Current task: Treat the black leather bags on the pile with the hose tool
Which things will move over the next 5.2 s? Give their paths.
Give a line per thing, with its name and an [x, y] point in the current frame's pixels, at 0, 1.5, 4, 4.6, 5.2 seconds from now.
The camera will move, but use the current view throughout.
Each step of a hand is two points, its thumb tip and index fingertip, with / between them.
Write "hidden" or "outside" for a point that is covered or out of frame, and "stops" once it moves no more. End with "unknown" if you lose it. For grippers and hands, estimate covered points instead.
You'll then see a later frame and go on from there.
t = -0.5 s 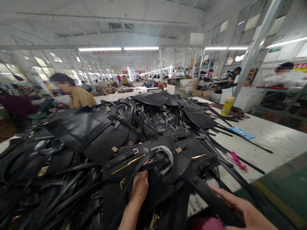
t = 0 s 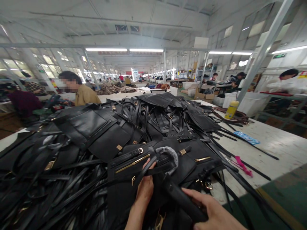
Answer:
black hose tool with nozzle: [183, 200] outside [227, 190] [202, 161] [186, 136]
black leather bag with gold zippers: [161, 169] [167, 181] [120, 134] stops
black leather bag with gold zippers: hidden hidden [171, 160] [164, 158] [158, 156]
left hand: [152, 172]/[155, 165] outside/[113, 221] [166, 179]/[173, 165] [169, 174]/[172, 164] [151, 171]/[160, 166]
right hand: outside/[180, 192] outside [240, 211]/[223, 179] [201, 166]/[192, 150] [183, 138]/[181, 127]

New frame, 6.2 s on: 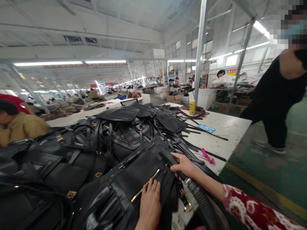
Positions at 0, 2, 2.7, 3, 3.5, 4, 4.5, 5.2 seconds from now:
black hose tool with nozzle: [175, 164] [148, 170] [188, 185] [204, 186] [187, 191] [179, 175] [154, 169] [147, 162]
black leather bag with gold zippers: [126, 188] [130, 193] [73, 176] [114, 211] [119, 211] [118, 212] [117, 215] [118, 224]
left hand: [155, 195]/[161, 183] [119, 196]/[115, 187] [70, 165]/[74, 155] [131, 214]/[143, 199] [161, 212]/[163, 193] [156, 214]/[162, 195] [164, 213]/[161, 196] [166, 214]/[162, 196]
right hand: [172, 169]/[169, 154] [149, 181]/[147, 163] [192, 201]/[185, 174] [208, 202]/[204, 175] [197, 206]/[183, 181] [178, 183]/[172, 166] [152, 175]/[150, 162] [144, 164]/[145, 154]

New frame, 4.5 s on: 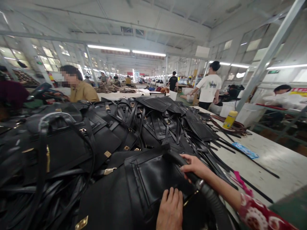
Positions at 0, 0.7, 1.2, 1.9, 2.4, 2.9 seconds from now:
black hose tool with nozzle: [182, 165] [175, 155] [180, 219] outside outside outside
black leather bag with gold zippers: [139, 187] [140, 196] [142, 198] [142, 200] [143, 205] [142, 204]
left hand: [184, 211]/[183, 193] [188, 213]/[185, 194] outside [134, 229]/[138, 226] outside [132, 229]/[131, 220]
right hand: [181, 169]/[177, 156] [173, 155]/[173, 147] outside/[178, 205] outside outside outside

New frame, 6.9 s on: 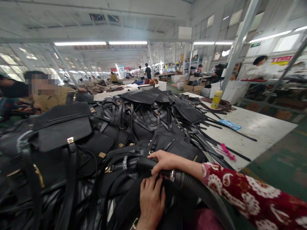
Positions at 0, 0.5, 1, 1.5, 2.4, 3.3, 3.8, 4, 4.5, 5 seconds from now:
black hose tool with nozzle: [153, 166] [207, 192] [203, 197] [200, 198] [224, 157] [192, 156] [190, 149] [185, 149] [180, 147] [220, 169]
black leather bag with gold zippers: [156, 182] [160, 184] [160, 181] [158, 177] [158, 164] [155, 175] [155, 177] stops
left hand: [160, 187]/[163, 180] [154, 173]/[156, 167] [152, 173]/[156, 167] [160, 171]/[160, 164] [189, 183]/[197, 167] [178, 171]/[170, 158] [178, 171]/[170, 158] [177, 170]/[170, 158] stops
right hand: [153, 175]/[146, 158] [224, 214]/[199, 179] [217, 227]/[197, 186] outside/[198, 189] [226, 163]/[221, 150] [193, 161]/[185, 149] [188, 151]/[182, 142] [184, 152]/[178, 146] [181, 151]/[175, 142] [231, 181]/[211, 160]

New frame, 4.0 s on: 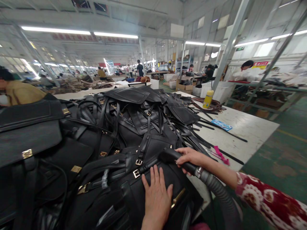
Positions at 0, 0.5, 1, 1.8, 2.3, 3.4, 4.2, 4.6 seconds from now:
black hose tool with nozzle: [178, 160] [173, 157] [221, 187] [176, 157] [179, 165] [179, 200] outside outside
black leather bag with gold zippers: [144, 197] [142, 197] [143, 199] [144, 206] [144, 206] outside outside outside
left hand: [170, 185]/[162, 170] [170, 184]/[163, 168] [170, 186]/[164, 170] [154, 171]/[153, 161] [132, 191]/[129, 182] [136, 191]/[135, 197] outside outside
right hand: [178, 165]/[171, 155] [175, 163]/[167, 150] [236, 205]/[209, 174] [174, 160]/[169, 146] [176, 168]/[175, 150] [181, 224]/[168, 181] outside/[201, 214] outside/[198, 229]

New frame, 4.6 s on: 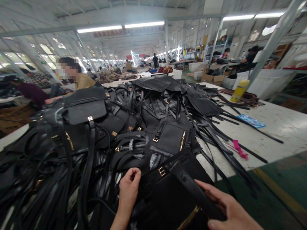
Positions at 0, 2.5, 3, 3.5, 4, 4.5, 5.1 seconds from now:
black hose tool with nozzle: [196, 192] [235, 178] [200, 159] [206, 164] [183, 191] [176, 208] [164, 213]
black leather bag with gold zippers: [166, 198] hidden hidden [144, 164] [142, 166] [144, 168] [144, 170]
right hand: [213, 227]/[193, 181] [245, 203]/[237, 171] [198, 163]/[191, 148] [206, 166]/[202, 150] [208, 220]/[182, 182] outside/[175, 198] outside/[167, 201]

